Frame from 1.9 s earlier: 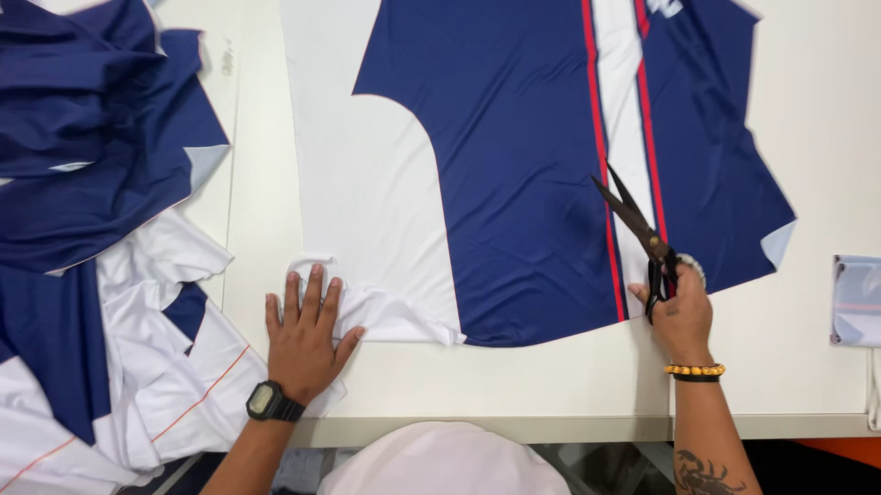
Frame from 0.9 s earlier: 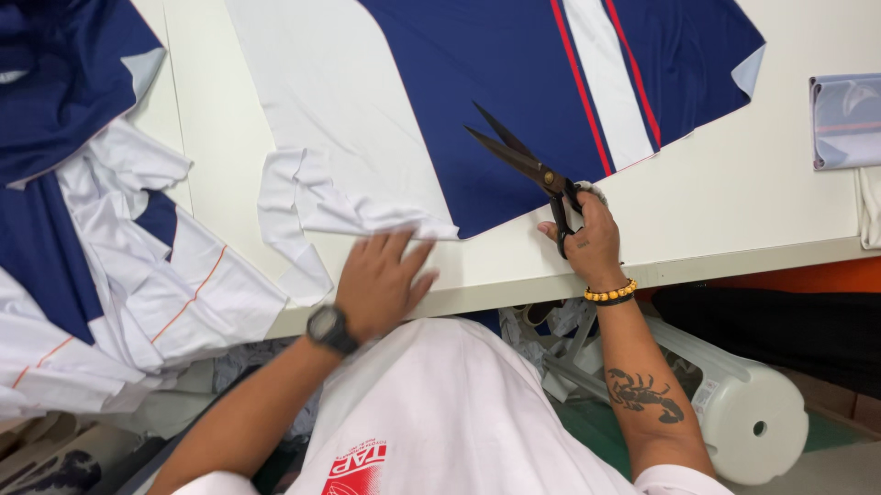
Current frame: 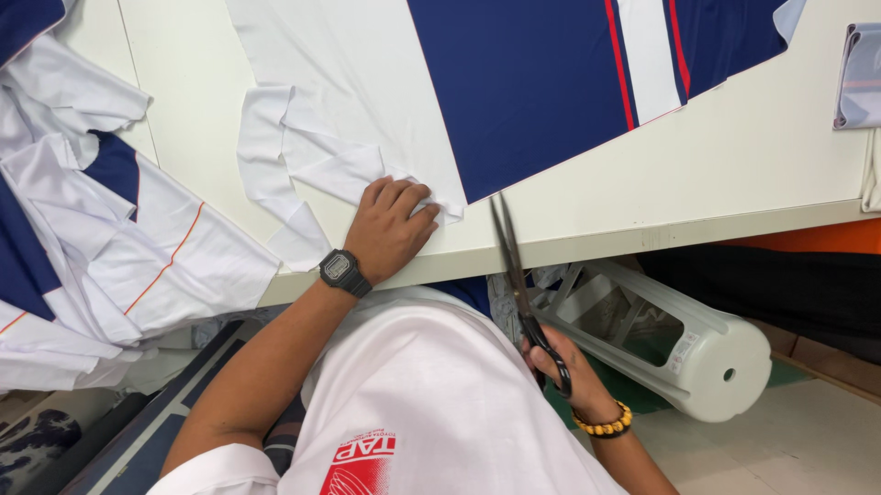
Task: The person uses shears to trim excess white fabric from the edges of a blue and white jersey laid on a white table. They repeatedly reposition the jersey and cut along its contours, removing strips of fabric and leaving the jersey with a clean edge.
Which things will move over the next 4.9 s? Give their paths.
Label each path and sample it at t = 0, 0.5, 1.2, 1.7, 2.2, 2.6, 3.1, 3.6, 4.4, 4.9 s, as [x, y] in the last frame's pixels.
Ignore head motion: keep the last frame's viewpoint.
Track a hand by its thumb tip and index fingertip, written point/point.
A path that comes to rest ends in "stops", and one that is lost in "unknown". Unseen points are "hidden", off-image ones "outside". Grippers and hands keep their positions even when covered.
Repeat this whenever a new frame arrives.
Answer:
black tailor's shears: [520, 292] [486, 274] [486, 275] [479, 250] [475, 241] [470, 229] [465, 215] [467, 215] [461, 182] [456, 177]
white excess fabric strip: [355, 110] [355, 125] [351, 129] [350, 129] [351, 127] [347, 121] [343, 118] [342, 117] [344, 110] [342, 110]
right hand: [533, 352]/[528, 357] [491, 329]/[495, 334] [487, 325]/[496, 336] [488, 301]/[489, 315] [479, 288]/[488, 308] [480, 274]/[483, 297] [472, 255]/[480, 281] [466, 258]/[482, 279] [475, 219]/[476, 246] [466, 214]/[473, 242]

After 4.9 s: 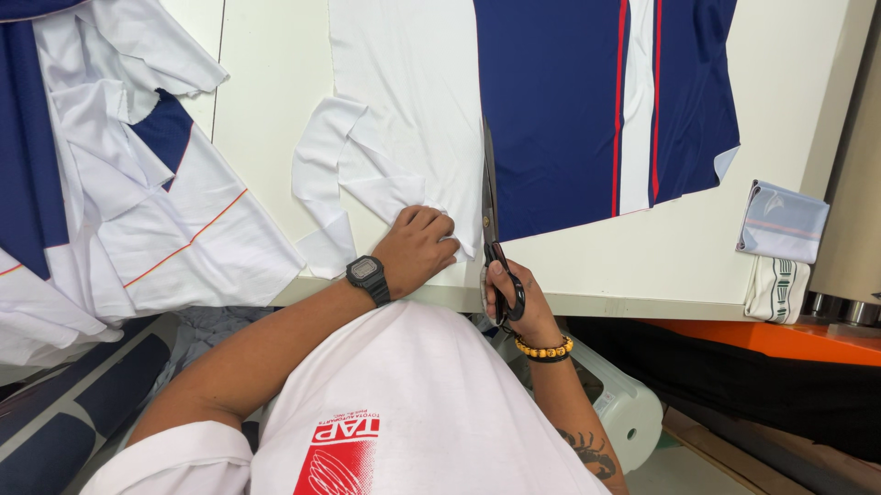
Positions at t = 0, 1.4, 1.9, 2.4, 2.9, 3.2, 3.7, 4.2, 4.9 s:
black tailor's shears: [490, 224] [493, 199] [492, 166] [490, 168] [491, 137] [490, 135] [490, 113] [489, 112] [475, 76]
white excess fabric strip: [405, 135] [411, 117] [408, 109] [407, 107] [407, 101] [405, 100] [405, 96] [404, 94] [376, 59]
left hand: [451, 262]/[451, 247] [451, 221]/[436, 174] [450, 220]/[435, 173] [450, 219]/[434, 172] [448, 219]/[433, 171] [448, 218]/[433, 171] [447, 219]/[432, 172] [447, 216]/[430, 172] [438, 153]/[399, 110]
right hand: [494, 260]/[488, 286] [492, 234]/[493, 261] [502, 197]/[490, 229] [489, 202]/[489, 227] [503, 168]/[493, 201] [496, 167]/[493, 200] [503, 141]/[493, 179] [492, 141]/[497, 174] [491, 97]/[491, 138]

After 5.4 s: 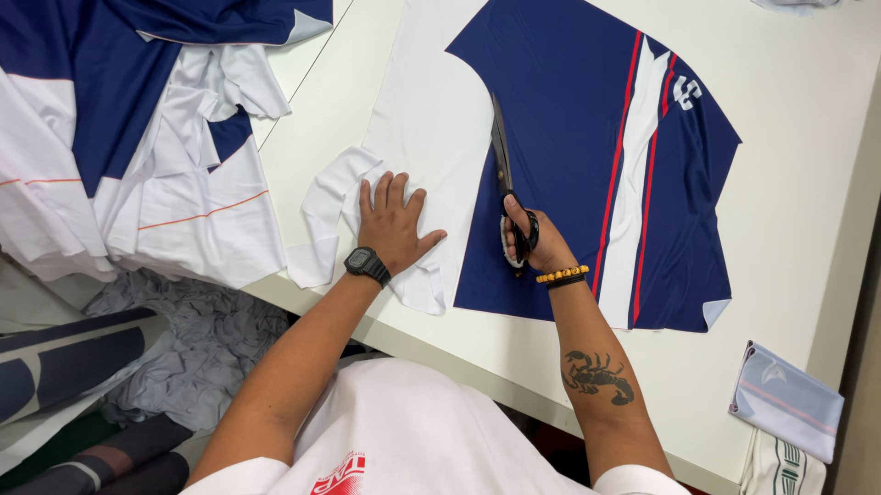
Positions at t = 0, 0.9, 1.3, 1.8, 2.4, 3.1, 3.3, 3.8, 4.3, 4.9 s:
black tailor's shears: [504, 179] [525, 184] [528, 164] [539, 160] [540, 139] [541, 130] [545, 131] [553, 120] [553, 101] [551, 90]
white excess fabric strip: [424, 151] [436, 161] [438, 154] [442, 151] [445, 148] [447, 141] [448, 141] [452, 137] [451, 133] [452, 129]
left hand: [441, 236]/[420, 195] [446, 240]/[425, 198] [447, 241]/[427, 198] [449, 237]/[428, 194] [450, 233]/[430, 192] [453, 230]/[431, 188] [453, 230]/[432, 188] [457, 228]/[435, 187] [461, 225]/[438, 184] [463, 223]/[440, 182]
right hand: [507, 196]/[507, 227] [532, 200]/[534, 230] [537, 182]/[538, 213] [545, 181]/[555, 207] [559, 158]/[561, 188] [557, 152]/[565, 179] [559, 153]/[571, 178] [573, 144]/[592, 162] [581, 110]/[585, 137] [580, 105]/[592, 122]

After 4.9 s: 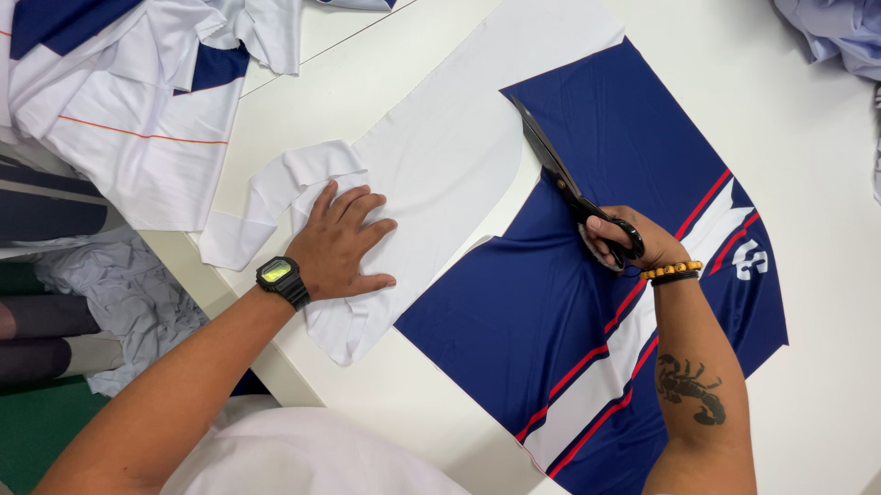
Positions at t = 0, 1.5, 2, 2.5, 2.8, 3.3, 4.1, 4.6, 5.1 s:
black tailor's shears: [566, 184] [568, 162] [566, 163] [563, 153] [560, 151] [572, 145] [483, 346] [487, 411] [466, 468]
navy striped jersey panel: [617, 272] [617, 272] [617, 272] [617, 272] [617, 272] [617, 272] [589, 258] [567, 272] [567, 329]
white excess fabric strip: [429, 173] [432, 170] [430, 171] [428, 167] [427, 162] [429, 154] [303, 77] [322, 53] [305, 163]
left hand: [390, 282]/[388, 224] [398, 282]/[393, 224] [397, 283]/[392, 224] [395, 283]/[390, 226] [390, 280]/[387, 224] [385, 275]/[384, 216] [189, 29]/[165, 10] [295, 190]/[309, 146] [248, 261]/[272, 208]
right hand: [587, 218]/[596, 241] [608, 187]/[610, 208] [607, 191]/[612, 211] [601, 179]/[605, 201] [596, 180]/[605, 201] [605, 182]/[622, 198] [452, 383]/[503, 383] [451, 439]/[500, 433] [411, 484]/outside

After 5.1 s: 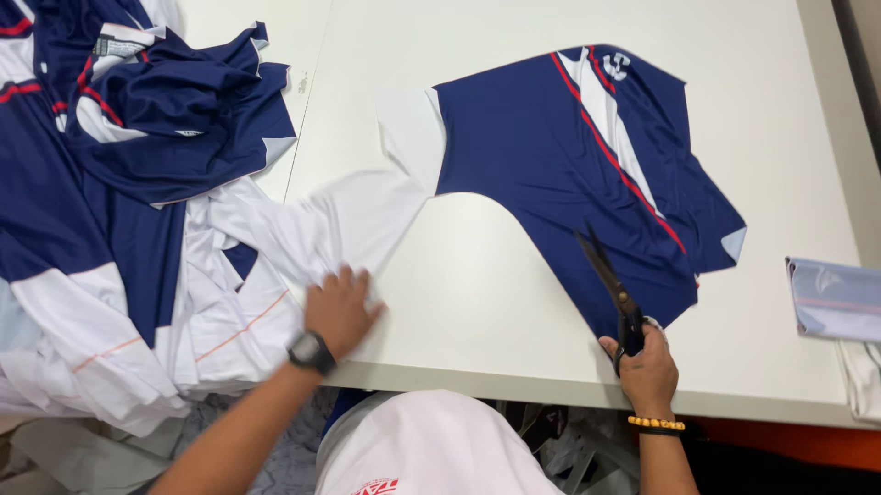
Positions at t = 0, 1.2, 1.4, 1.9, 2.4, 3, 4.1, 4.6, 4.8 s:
black tailor's shears: [622, 298] [535, 403] [495, 395] [484, 375] [468, 330] [463, 308] [463, 295] [460, 274] [461, 277]
navy striped jersey panel: [592, 179] [585, 197] stops
white excess fabric strip: [358, 220] [388, 263] [391, 268] [415, 274] [406, 286] [410, 282] [408, 276] [407, 270] hidden
left hand: [383, 304]/[364, 266] [387, 216]/[373, 178] [396, 229]/[385, 192] [418, 351]/[416, 306] [423, 268]/[421, 230] [421, 270]/[417, 231] stops
right hand: [602, 340]/[644, 330] [518, 435]/[523, 418] [484, 449]/[482, 432] [483, 418]/[470, 426] [466, 361]/[465, 387] [463, 338]/[462, 361] [466, 327]/[467, 349] [462, 301]/[464, 326] [460, 305]/[467, 329]

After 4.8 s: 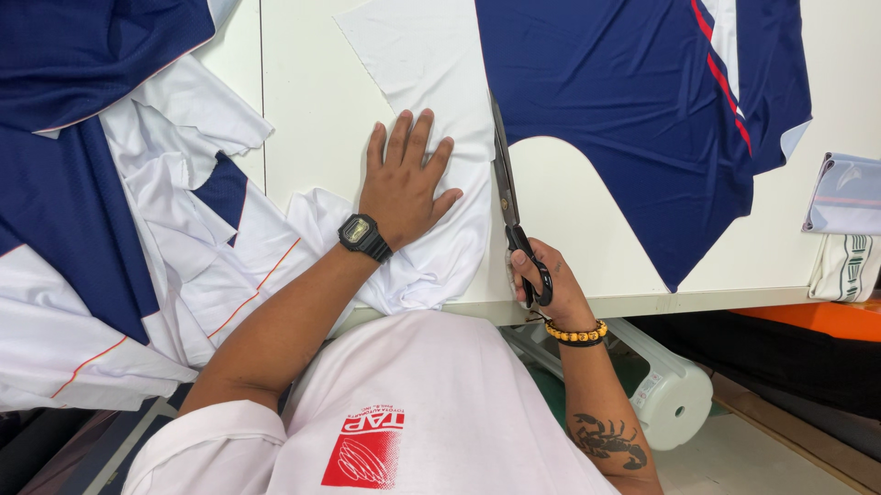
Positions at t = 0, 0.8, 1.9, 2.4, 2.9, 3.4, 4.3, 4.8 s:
black tailor's shears: [509, 209] [504, 175] [500, 145] [498, 142] [494, 115] [493, 107] [473, 75] [470, 73]
white excess fabric strip: hidden hidden [444, 198] [443, 196] [442, 196] [444, 188] [439, 171] [440, 170]
right hand: [513, 248]/[513, 267] [520, 213]/[510, 238] [515, 180]/[508, 211] [510, 176]/[505, 206] [511, 146]/[503, 179] [501, 141]/[501, 174] [482, 106]/[485, 141] [477, 105]/[485, 140]

